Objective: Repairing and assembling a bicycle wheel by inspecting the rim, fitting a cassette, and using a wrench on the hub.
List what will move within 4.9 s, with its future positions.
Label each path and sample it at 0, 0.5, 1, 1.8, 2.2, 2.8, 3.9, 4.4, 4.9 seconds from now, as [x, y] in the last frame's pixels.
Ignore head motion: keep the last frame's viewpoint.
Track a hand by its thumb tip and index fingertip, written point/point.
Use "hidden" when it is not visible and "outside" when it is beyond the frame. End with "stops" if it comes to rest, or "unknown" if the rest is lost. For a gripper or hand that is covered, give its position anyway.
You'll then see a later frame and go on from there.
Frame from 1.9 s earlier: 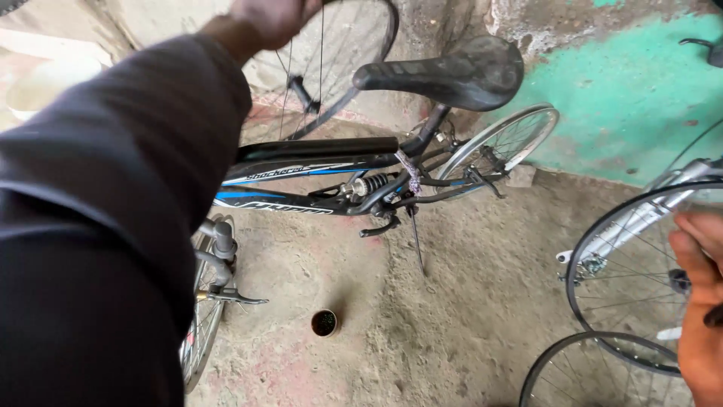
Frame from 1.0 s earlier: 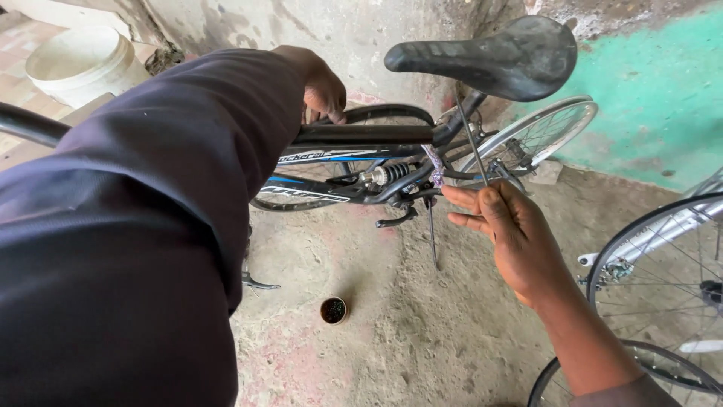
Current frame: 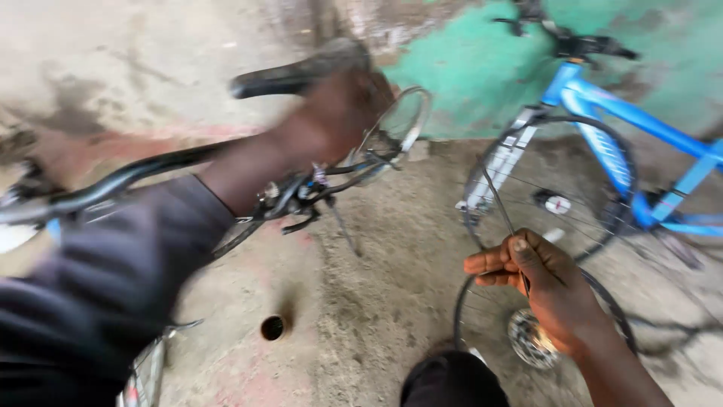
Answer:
quick-release skewer rod: [499, 203] [697, 352] outside outside outside outside outside outside outside
left hand: [388, 105]/[392, 118] [675, 236]/[664, 266] outside outside outside outside outside outside outside
right hand: [519, 240]/[503, 266] outside outside outside outside outside outside outside outside

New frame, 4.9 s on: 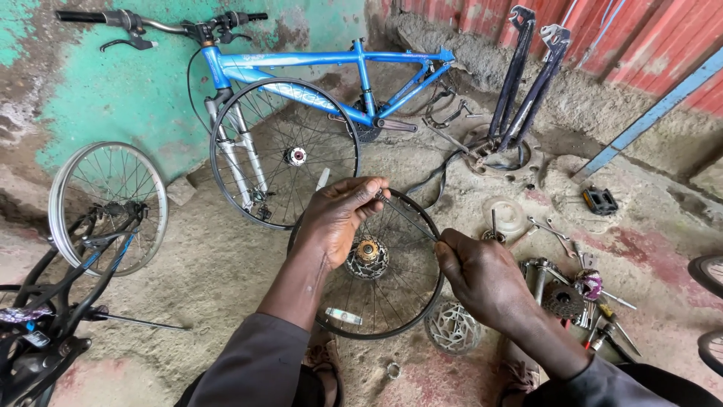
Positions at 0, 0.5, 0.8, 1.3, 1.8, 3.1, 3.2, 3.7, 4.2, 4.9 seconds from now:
quick-release skewer rod: [410, 219] [410, 222] [411, 220] [411, 223] [409, 224] [517, 248] [523, 267] [491, 284] stops
purple and white rag: [589, 284] [589, 284] [589, 284] [589, 284] [589, 284] [589, 284] [589, 284] [589, 284] [621, 270] [403, 319]
left hand: [374, 187]/[377, 178] [376, 185]/[376, 190] [377, 186]/[378, 181] [379, 196]/[380, 185] [374, 184]/[378, 193] [400, 235]/[402, 238] [405, 252]/[401, 251] [443, 249]/[444, 248] [394, 321]/[401, 321] [383, 280]/[413, 305]
right hand: [439, 246]/[448, 270] [439, 249]/[447, 267] [442, 247]/[447, 265] [447, 250]/[448, 265] [437, 252]/[447, 273] [521, 253]/[524, 266] [525, 268]/[528, 279] [518, 280]/[525, 276] [646, 278]/[652, 274] [415, 332]/[403, 298]

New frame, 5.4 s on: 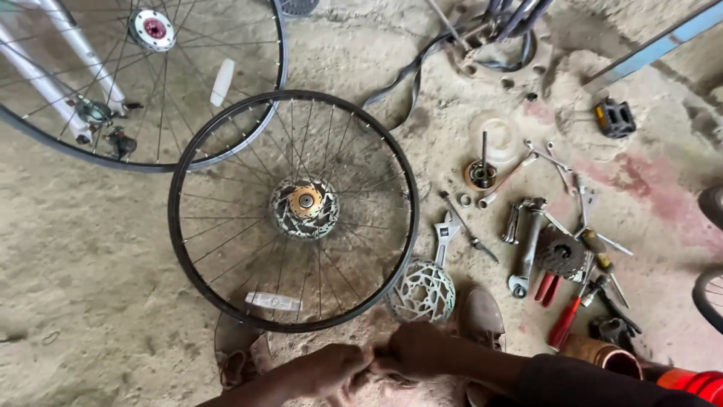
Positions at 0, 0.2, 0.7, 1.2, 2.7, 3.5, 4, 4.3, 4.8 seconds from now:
purple and white rag: [371, 369] [407, 395] hidden hidden hidden hidden hidden hidden hidden
loose silver brake rotor: [420, 293] [420, 293] [420, 293] [420, 293] [420, 293] [477, 266] [590, 274] [583, 285] [563, 306]
left hand: [368, 348]/[364, 384] [329, 355]/[354, 327] [347, 372]/[347, 366] [304, 222]/[300, 202] [306, 239]/[293, 196] [299, 240]/[289, 199] stops
right hand: [374, 366]/[405, 368] outside/[421, 396] [433, 287]/[430, 280] [437, 270]/[448, 257] [464, 261]/[463, 249] [496, 260]/[495, 267] [626, 289]/[613, 289] [589, 275]/[603, 265] [519, 289]/[552, 267]

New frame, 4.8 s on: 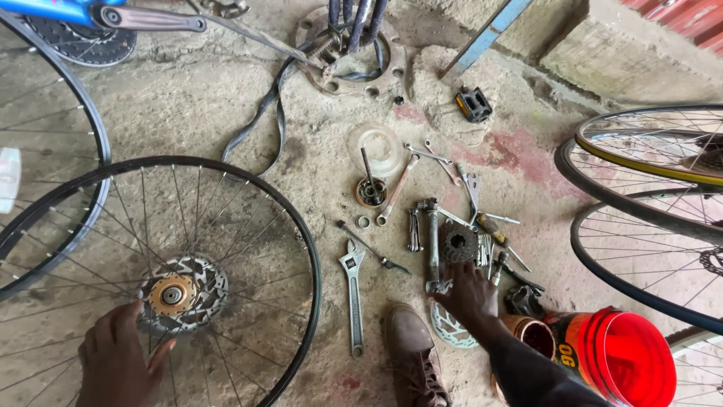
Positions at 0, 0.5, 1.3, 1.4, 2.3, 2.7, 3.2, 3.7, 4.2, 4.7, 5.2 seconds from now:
flat cone wrench: [435, 260] [435, 260] [435, 260] [435, 260] [435, 260] [435, 266] [378, 292] [245, 367] [163, 348] [146, 340] [150, 333]
left hand: [169, 346]/[135, 307] [170, 345]/[136, 306] [172, 340]/[139, 301] [173, 340]/[139, 301] [172, 342]/[139, 303] [172, 341]/[138, 303] [175, 349]/[165, 318] [231, 402]/[219, 393] [160, 400]/[153, 384] [138, 379]/[131, 371] [142, 372]/[136, 368]
right hand: [432, 299]/[454, 267] [448, 305]/[481, 312] [408, 206]/[408, 211] [395, 195]/[392, 192] [424, 285]/[444, 285] [425, 285]/[443, 295] [412, 347]/[404, 351] [358, 287]/[350, 291] [383, 222]/[377, 206] [381, 211]/[390, 202] [386, 210]/[390, 205]

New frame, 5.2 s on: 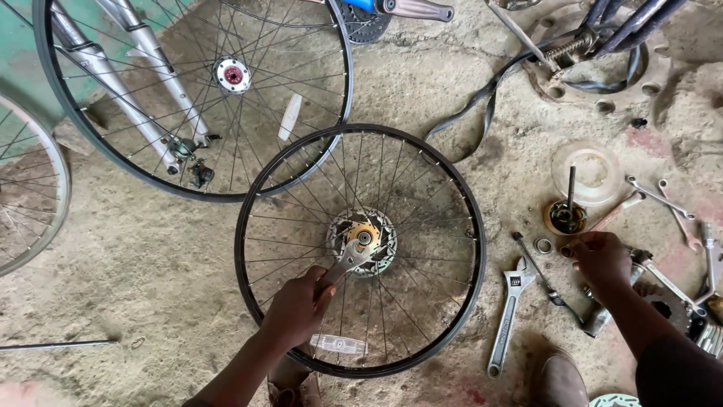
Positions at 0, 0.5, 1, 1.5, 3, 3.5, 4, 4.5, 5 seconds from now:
flat cone wrench: [343, 265] [341, 261] [328, 254] [320, 254] [314, 231] [333, 220] [333, 255] [333, 272] [333, 281]
offset ring spanner: [604, 218] [612, 230] [612, 193] [367, 195] [359, 212] [377, 203] [388, 251] [386, 274] [375, 292]
left hand: [330, 290]/[325, 286] [329, 285]/[324, 274] [321, 273]/[313, 266] [323, 274]/[320, 255] [306, 217]/[309, 210] [331, 203]/[332, 200] [336, 273]/[329, 268] [334, 291]/[342, 285] [339, 294]/[349, 288]
right hand: [575, 247]/[582, 243] [611, 238]/[602, 239] [569, 219]/[566, 224] [370, 232]/[364, 223] [364, 241]/[361, 231] [377, 234]/[367, 229] [404, 261]/[399, 260] [395, 286]/[381, 296] [383, 298]/[369, 304]

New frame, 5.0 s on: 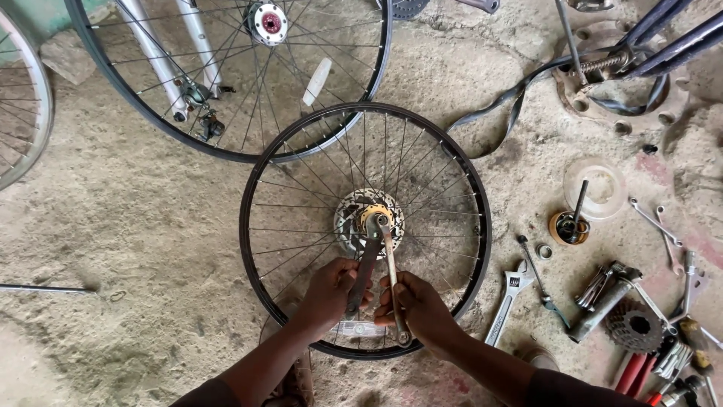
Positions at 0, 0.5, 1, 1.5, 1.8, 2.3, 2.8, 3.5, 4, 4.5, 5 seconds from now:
flat cone wrench: [366, 262] [368, 258] [370, 260] [374, 260] [372, 262] [372, 252] [372, 253] [373, 247] [375, 244] [375, 227] [356, 397]
offset ring spanner: [393, 278] [430, 262] [399, 271] [390, 274] [399, 266] [408, 243] [407, 240] [408, 241] [406, 239] [420, 219] [410, 383]
black wheel with gold hub: [369, 224] [369, 224] [369, 224] [369, 224] [369, 224] [369, 224] [369, 224] [369, 224] [369, 224] [371, 241] outside
left hand: [354, 275]/[363, 271] [357, 277]/[363, 270] [359, 278]/[366, 273] [366, 278]/[375, 273] [363, 275]/[374, 272] [362, 275]/[373, 275] [375, 292]/[357, 280] [369, 287]/[354, 266] [370, 285]/[354, 265] [380, 268]/[359, 257] outside
right hand: [399, 285]/[383, 290] [415, 262]/[399, 258] [398, 277]/[387, 272] [388, 275]/[382, 267] [396, 270]/[389, 269] [415, 263]/[411, 261] [411, 254]/[411, 250] [419, 253]/[419, 239] [423, 254]/[421, 245] [447, 250]/[439, 233] outside

